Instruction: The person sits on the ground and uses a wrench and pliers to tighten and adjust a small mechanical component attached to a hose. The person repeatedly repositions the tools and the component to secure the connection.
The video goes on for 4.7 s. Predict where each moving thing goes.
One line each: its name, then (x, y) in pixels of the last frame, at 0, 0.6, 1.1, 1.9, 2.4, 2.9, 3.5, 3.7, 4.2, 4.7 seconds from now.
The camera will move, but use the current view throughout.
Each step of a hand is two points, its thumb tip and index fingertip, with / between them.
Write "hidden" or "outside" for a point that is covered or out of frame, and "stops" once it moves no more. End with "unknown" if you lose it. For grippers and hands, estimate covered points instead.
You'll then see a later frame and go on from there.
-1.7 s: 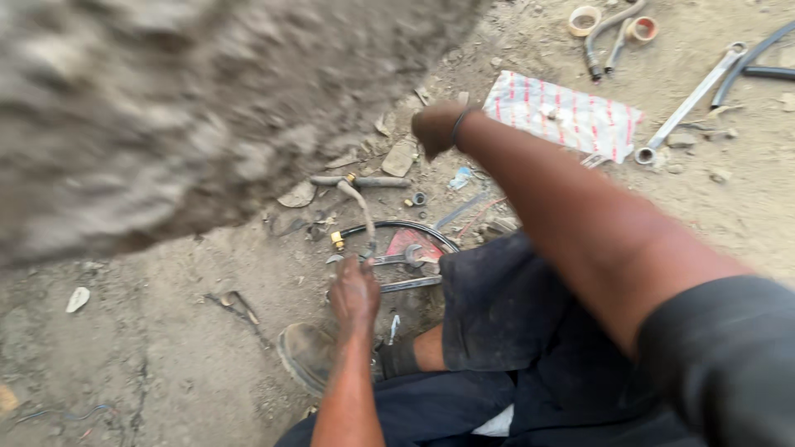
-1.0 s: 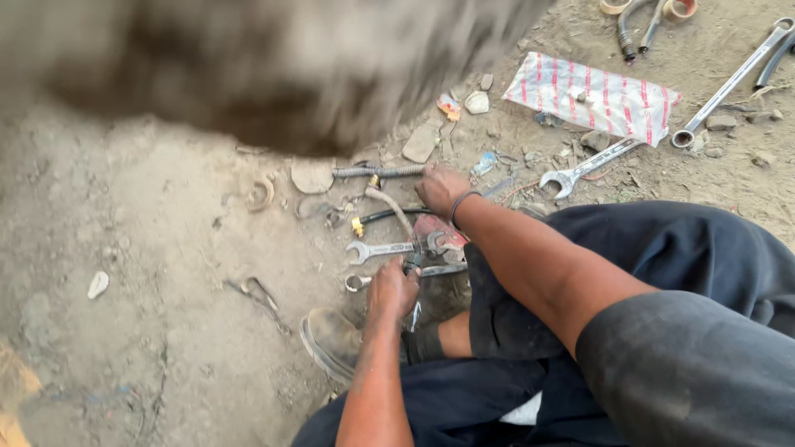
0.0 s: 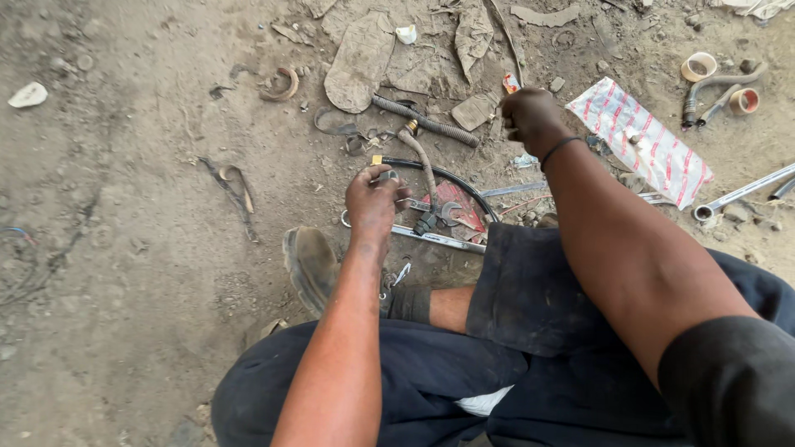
grey sleeved hose with nut and brass elbow: (427, 170) (427, 170) (427, 170) (427, 170) (427, 170) (427, 170) (427, 170) (423, 163) (405, 151) (232, 138)
long silver ring spanner: (425, 236) (425, 236) (425, 236) (425, 236) (425, 236) (425, 236) (425, 236) (425, 236) (425, 236) (400, 213)
small dark hex nut fitting: (388, 178) (379, 185) (379, 163) (392, 145) (384, 124) (428, 127) hidden hidden hidden (449, 187)
left hand: (394, 179)/(391, 167) (374, 179)/(377, 174) (369, 158)/(377, 149) (374, 145)/(385, 151) (376, 150)/(387, 131) (384, 141)/(381, 134) (400, 215)/(398, 202) (422, 219)/(410, 214) (404, 175)/(401, 185) (261, 123)/(263, 126)
right hand: (499, 100)/(495, 100) (502, 123)/(490, 115) (444, 115)/(432, 119) (390, 165)/(387, 143) (391, 132)/(382, 142) (437, 109)/(428, 122) (442, 189)/(440, 189) (446, 181)/(445, 180) (431, 200)/(432, 191) (418, 226)/(419, 216)

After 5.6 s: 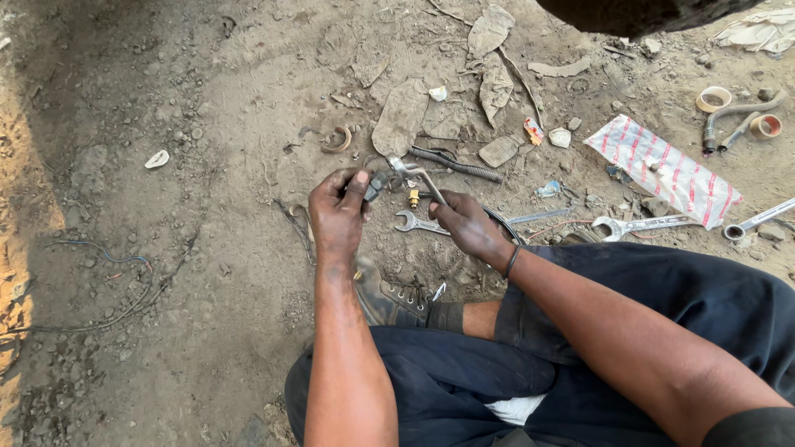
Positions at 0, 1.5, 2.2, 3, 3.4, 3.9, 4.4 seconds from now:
grey sleeved hose with nut and brass elbow: (374, 187) (418, 192) (456, 269) (488, 171) (464, 187) (424, 165) (451, 161)
long silver ring spanner: (435, 192) (450, 199) (446, 245) (465, 234) (447, 253) (407, 244) (410, 226)
left hand: (365, 174)/(371, 174) (400, 179)/(405, 175) (390, 198)/(390, 188) (410, 177)/(418, 166) (406, 171)/(416, 182) (346, 175)/(362, 183) (382, 174)/(400, 181)
right hand: (434, 206)/(435, 219) (443, 216)/(435, 223) (422, 213)/(426, 218) (449, 185)/(445, 183) (437, 190)/(434, 182) (446, 233)/(450, 239) (449, 229)/(450, 225)

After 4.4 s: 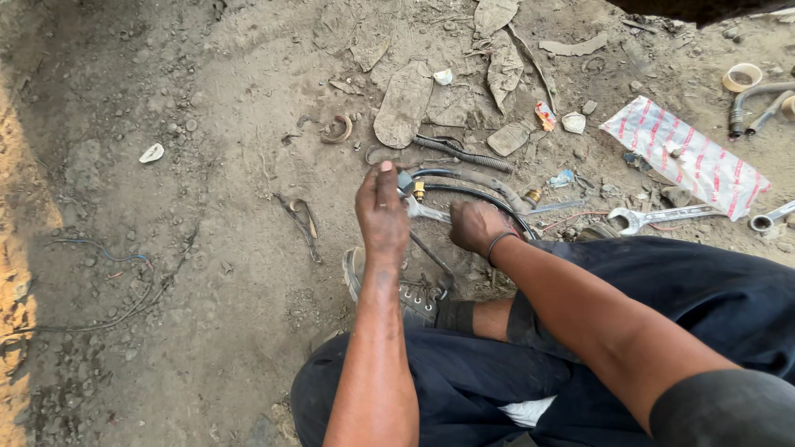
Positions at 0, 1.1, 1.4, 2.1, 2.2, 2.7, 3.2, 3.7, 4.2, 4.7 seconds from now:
grey sleeved hose with nut and brass elbow: (472, 178) (474, 176) (477, 179) (472, 160) (473, 162) (462, 164) (450, 167) (462, 163) (465, 165) (456, 188)
long silver ring spanner: (421, 245) (424, 242) (424, 242) (423, 235) (414, 228) (394, 222) (390, 230) (395, 229) (398, 232) (384, 233)
silver double open-ended wrench: (442, 217) (458, 224) (445, 222) (442, 220) (439, 220) (419, 220) (411, 221) (419, 224) (417, 227) (402, 229)
left hand: (385, 168)/(405, 175) (388, 161)/(407, 171) (387, 159)/(406, 171) (408, 147)/(415, 162) (416, 145)/(415, 160) (409, 153)/(390, 168) (399, 158)/(389, 181) (427, 160)/(390, 178) (427, 168)/(390, 177) (393, 160)/(380, 185)
right hand: (456, 222)/(458, 217) (488, 247)/(476, 226) (463, 249)/(455, 219) (428, 241)/(425, 222) (421, 244)/(413, 225) (410, 250)/(399, 228) (409, 240)/(404, 236) (403, 249)/(401, 234) (396, 245)/(403, 238) (387, 241)/(408, 237)

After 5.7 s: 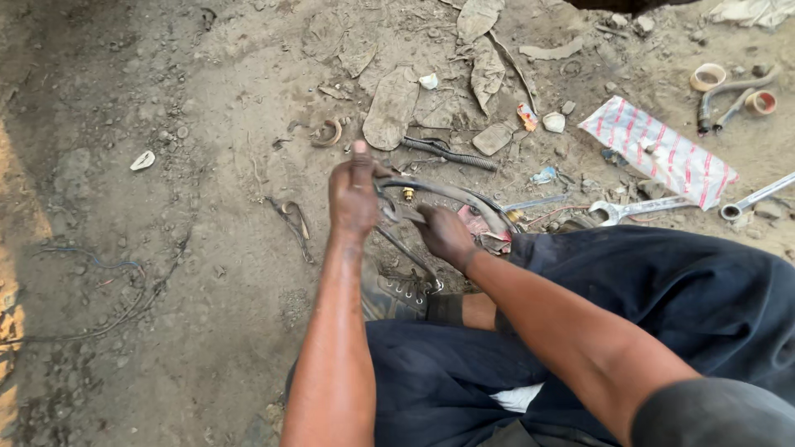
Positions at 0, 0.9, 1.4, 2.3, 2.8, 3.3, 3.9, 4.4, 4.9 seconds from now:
grey sleeved hose with nut and brass elbow: (450, 191) (440, 187) (445, 188) (506, 224) (483, 215) (480, 215) (490, 217) (487, 221) (482, 225)
long silver ring spanner: (399, 245) (399, 247) (401, 245) (418, 255) stops
silver double open-ended wrench: (422, 220) (444, 240) (431, 226) (452, 255) stops
left hand: (359, 148)/(386, 177) (353, 155)/(388, 168) (362, 156)/(393, 169) (387, 160)/(407, 175) (387, 159)/(401, 169) (392, 162)/(406, 171) (397, 163)/(410, 171) (401, 163)/(416, 173) (393, 165)/(410, 172)
right hand: (410, 218)/(411, 212) (453, 249)/(426, 216) (424, 233)/(426, 222) (419, 207)/(432, 190) (406, 201)/(423, 212) (412, 198)/(426, 206) (410, 204)/(425, 220) (410, 195)/(429, 223) (407, 203)/(419, 214)

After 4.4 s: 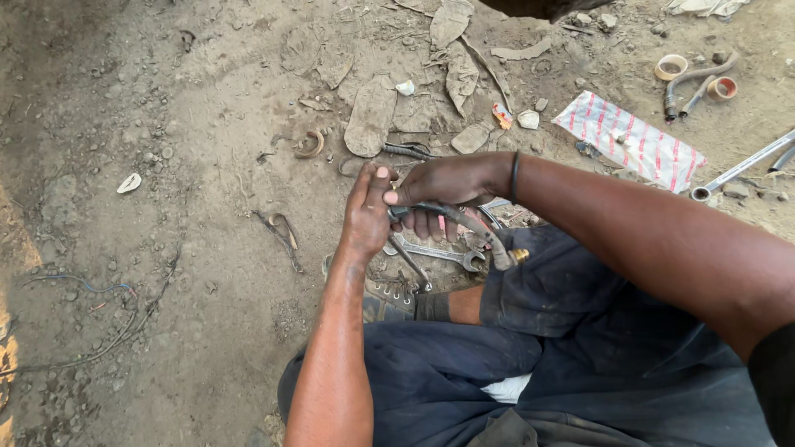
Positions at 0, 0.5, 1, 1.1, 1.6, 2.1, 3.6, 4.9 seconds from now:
grey sleeved hose with nut and brass elbow: (465, 219) (460, 222) (459, 222) (458, 220) (476, 218) (483, 234) (472, 220) (416, 190)
long silver ring spanner: (404, 255) (402, 254) (400, 255) (398, 253) (401, 254) (402, 255) (398, 254) (382, 254)
left hand: (378, 168)/(394, 177) (371, 170)/(389, 177) (371, 174)/(388, 181) (373, 174)/(390, 181) (384, 177)/(398, 186) (382, 179)/(385, 179) (363, 170)/(376, 171) (317, 179)/(356, 193)
right hand: (388, 198)/(410, 224) (384, 206)/(399, 216) (383, 204)/(395, 214) (386, 198)/(399, 223) (387, 206)/(415, 225) (398, 231)/(404, 202) (394, 227)/(408, 214) (422, 240)/(424, 240)

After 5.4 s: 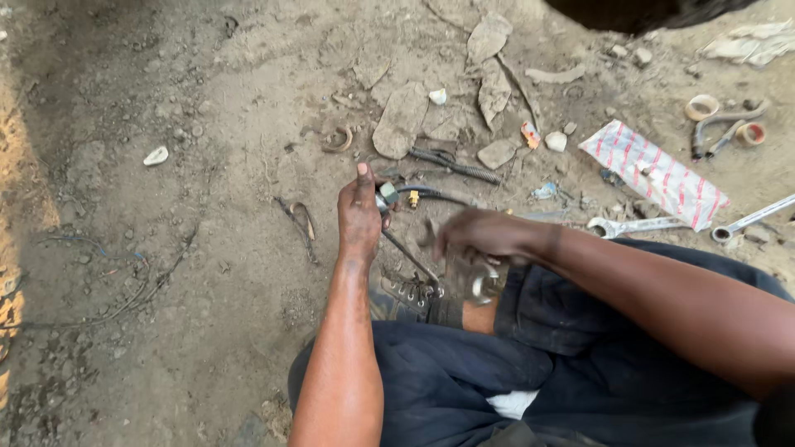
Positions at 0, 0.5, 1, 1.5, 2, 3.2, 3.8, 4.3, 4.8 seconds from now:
grey sleeved hose with nut and brass elbow: (445, 196) (486, 222) (490, 225) (464, 197) (490, 215) (463, 206) (501, 234) (465, 201) (467, 202)
long silver ring spanner: (404, 251) (422, 258) (424, 259) (410, 248) (426, 259) (408, 254) (418, 258) stops
silver double open-ended wrench: (457, 261) (497, 144) (478, 136) (458, 314) (482, 121) (478, 297) (431, 153) (441, 268) (469, 153)
left hand: (362, 165)/(391, 188) (410, 173)/(429, 201) (416, 175)/(430, 208) (383, 164)/(400, 187) (409, 172)/(421, 204) (381, 173)/(395, 187) (393, 175)/(410, 197) (389, 169)/(401, 187) (394, 176)/(407, 195)
right hand: (451, 253)/(440, 255) (472, 159)/(469, 178) (442, 159)/(454, 181) (452, 310)/(453, 299) (433, 128)/(474, 172) (443, 299)/(457, 281) (412, 156)/(431, 177) (455, 287)/(441, 275) (440, 152)/(450, 182)

